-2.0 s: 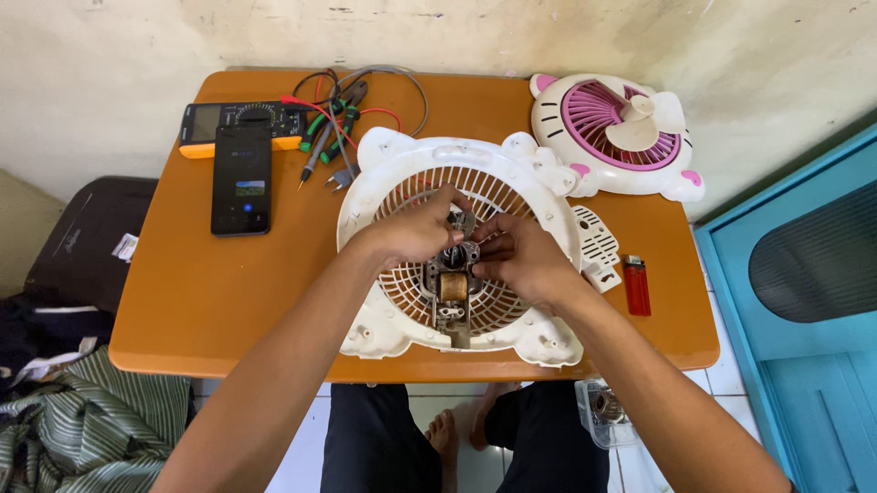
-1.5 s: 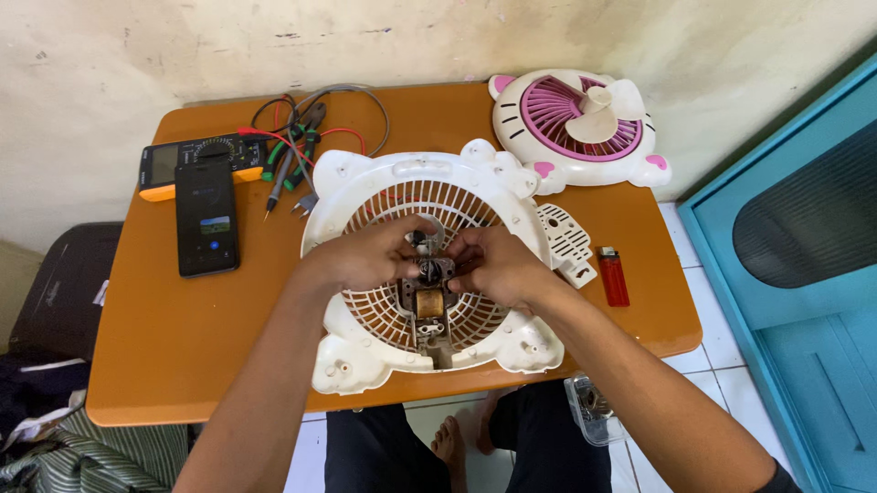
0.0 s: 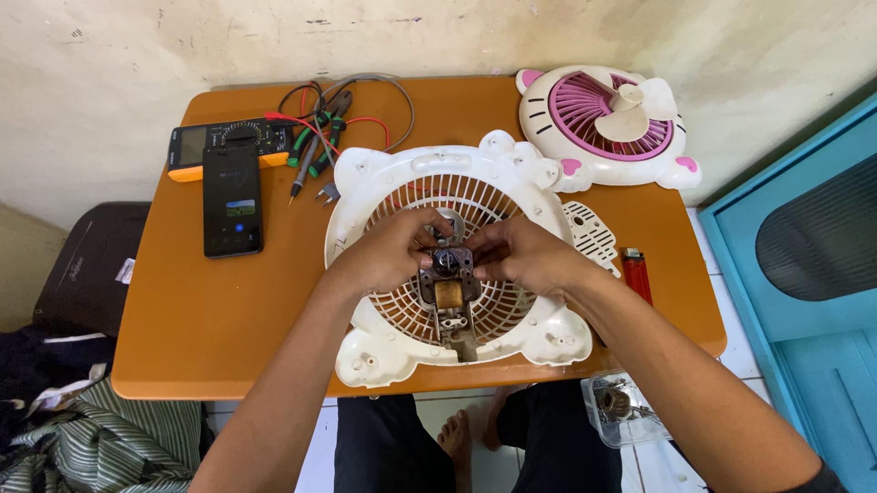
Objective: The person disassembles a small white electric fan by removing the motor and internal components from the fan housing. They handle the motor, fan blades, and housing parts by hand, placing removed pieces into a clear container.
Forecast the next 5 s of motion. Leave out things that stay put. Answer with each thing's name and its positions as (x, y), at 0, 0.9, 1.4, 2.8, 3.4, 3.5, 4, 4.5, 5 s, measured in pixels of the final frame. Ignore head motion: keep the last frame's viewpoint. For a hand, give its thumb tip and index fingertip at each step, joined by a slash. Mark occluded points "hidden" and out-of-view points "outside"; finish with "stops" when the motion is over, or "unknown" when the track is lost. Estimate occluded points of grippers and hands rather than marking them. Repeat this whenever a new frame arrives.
left hand: (426, 264)/(447, 236) (430, 262)/(444, 238) (426, 275)/(451, 239) (428, 267)/(452, 224) (431, 269)/(462, 224) (431, 269)/(467, 225) (426, 265)/(453, 231) (424, 261)/(467, 234) (427, 263)/(455, 245)
right hand: (477, 277)/(463, 258) (464, 265)/(466, 250) (464, 260)/(463, 245) (477, 296)/(455, 249) (478, 298)/(453, 258) (470, 296)/(448, 256) (472, 288)/(453, 245) (477, 315)/(450, 254) (470, 303)/(451, 249)

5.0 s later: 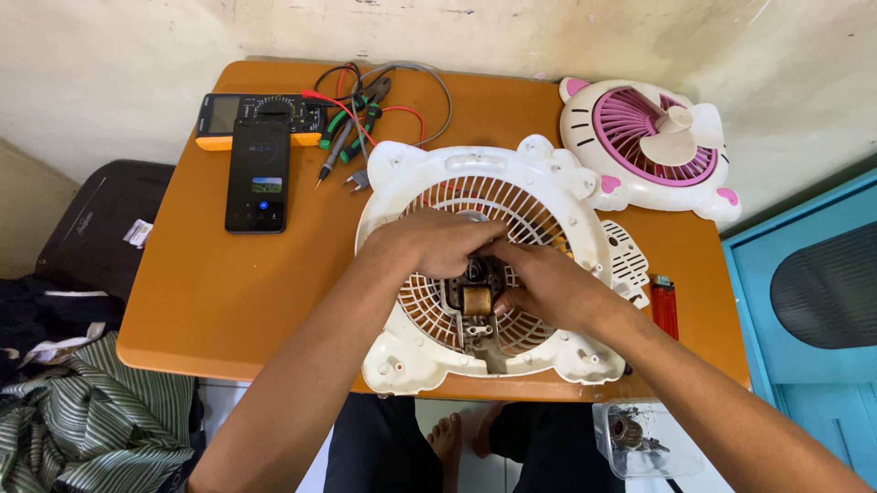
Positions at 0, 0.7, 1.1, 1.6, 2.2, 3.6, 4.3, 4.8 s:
left hand: (458, 263)/(488, 248) (461, 270)/(487, 246) (461, 268)/(487, 245) (461, 282)/(482, 253) (467, 285)/(503, 233) (460, 272)/(485, 242) (459, 276)/(486, 250) (475, 277)/(493, 253)
right hand: (500, 310)/(485, 252) (498, 310)/(482, 252) (498, 316)/(486, 259) (503, 322)/(491, 263) (504, 330)/(493, 264) (493, 283)/(485, 270) (490, 291)/(490, 264) (489, 321)/(484, 281)

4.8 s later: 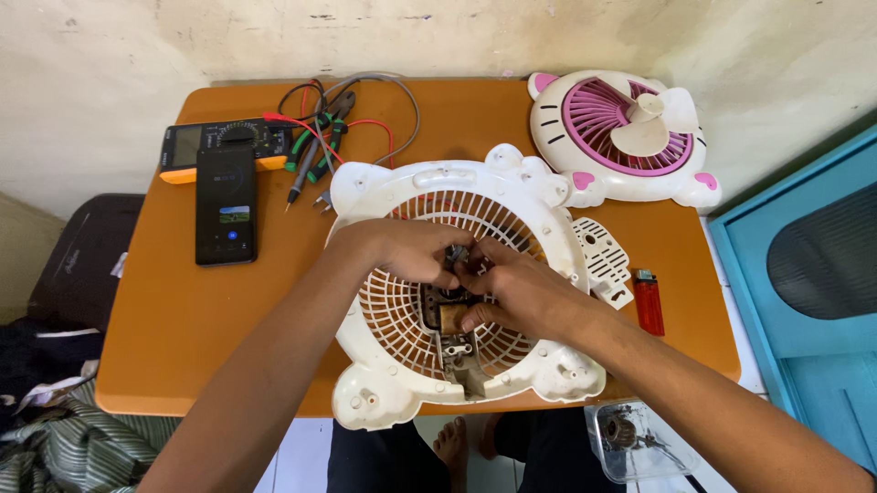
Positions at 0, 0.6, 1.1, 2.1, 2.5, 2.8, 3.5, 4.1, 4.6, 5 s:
left hand: (451, 287)/(469, 260) (448, 290)/(465, 259) (429, 299)/(477, 241) (439, 284)/(467, 259) (440, 285)/(475, 241) (440, 286)/(481, 237) (433, 296)/(450, 236) (434, 302)/(449, 267) stops
right hand: (465, 333)/(459, 291) (484, 332)/(459, 274) (476, 332)/(463, 269) (479, 317)/(469, 271) (471, 302)/(473, 264) (477, 301)/(477, 254) (472, 292)/(467, 269) (477, 293)/(486, 275) (478, 295)/(483, 287) (478, 306)/(485, 302)

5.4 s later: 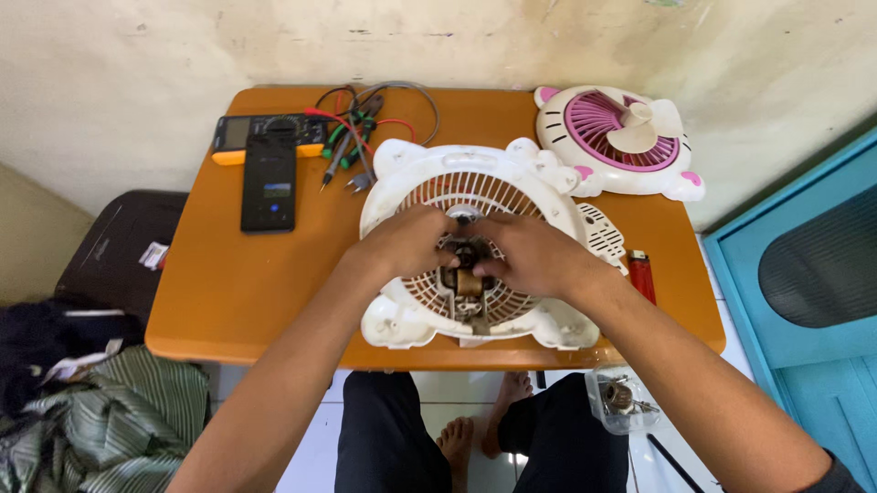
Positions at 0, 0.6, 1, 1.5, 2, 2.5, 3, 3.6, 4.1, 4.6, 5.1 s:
fan motor with copper coil: (467, 271) (465, 285) (465, 285) (465, 285) (472, 251) (465, 241) (470, 238) (479, 245) (480, 258) (477, 249) (484, 253)
left hand: (446, 265)/(450, 243) (484, 360)/(483, 313) (373, 266)/(400, 264) (409, 279)/(381, 229) (457, 256)/(456, 241) (461, 268)/(454, 222) (455, 265)/(466, 213) (460, 247)/(447, 239) (453, 263)/(448, 246) (445, 273)/(446, 237) (484, 262)/(483, 233)
right hand: (480, 276)/(467, 235) (521, 234)/(508, 202) (544, 246)/(537, 210) (553, 258)/(554, 240) (527, 250)/(516, 238) (481, 247)/(491, 238) (484, 253)/(499, 245) (503, 230)/(509, 225) (534, 254)/(514, 242) (520, 267)/(527, 257) (530, 260)/(529, 250)

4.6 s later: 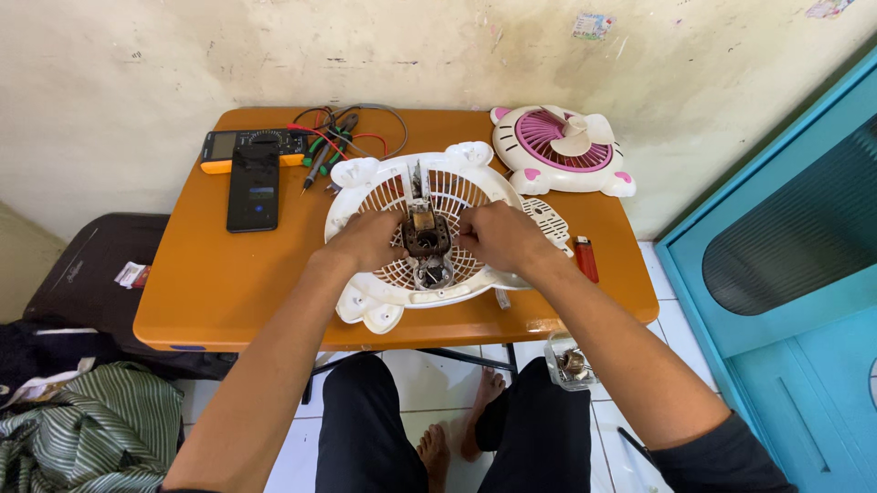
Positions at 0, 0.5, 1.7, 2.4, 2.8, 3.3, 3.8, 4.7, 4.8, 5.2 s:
small black motor bracket: (550, 294) (550, 294) (557, 288) (566, 292) (556, 285) (563, 294) (567, 289) (560, 288) (561, 287) (570, 288)
left hand: (400, 257)/(401, 228) (430, 240)/(429, 217) (555, 310)/(552, 283) (586, 310)/(582, 282) (562, 292)/(568, 272) (566, 297)/(567, 290) (564, 290)/(566, 282) (564, 293)/(570, 270) (565, 295)/(569, 272) (574, 302)/(572, 279)
right hand: (461, 244)/(468, 238) (465, 233)/(465, 226) (564, 287)/(574, 277) (583, 277)/(582, 290) (592, 273)/(573, 273) (581, 272)/(573, 283) (596, 276)/(580, 273) (586, 281)/(576, 295) (593, 271)/(579, 297) (572, 287)/(570, 283)

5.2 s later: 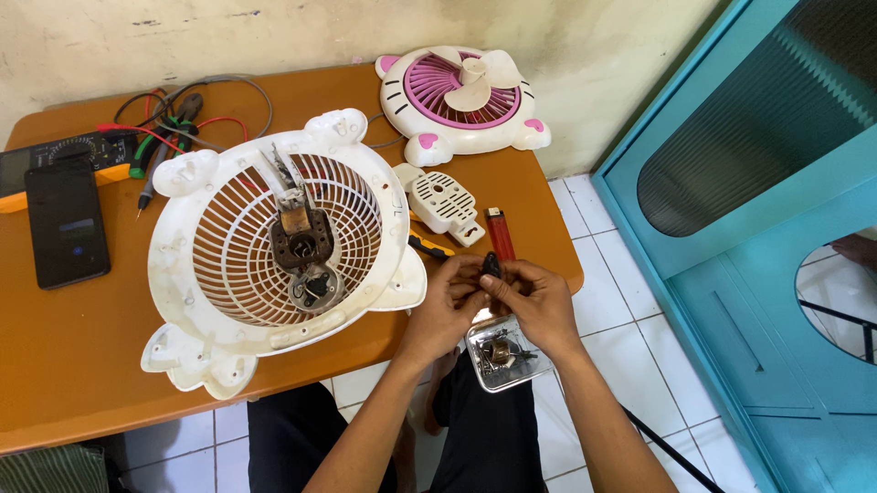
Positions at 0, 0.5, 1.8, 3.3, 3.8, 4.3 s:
small black motor bracket: (492, 270) (486, 289) (474, 286) (287, 229) (278, 236) (291, 241)
left hand: (491, 295)/(486, 267) (485, 278)/(474, 272) (489, 294)/(485, 275) (280, 252)/(283, 223) (258, 245)/(268, 222) (272, 256)/(282, 235)
right hand: (485, 279)/(485, 272) (496, 280)/(485, 281) (497, 277)/(503, 274) (303, 211)/(311, 213) (305, 226)/(286, 220) (316, 234)/(302, 224)

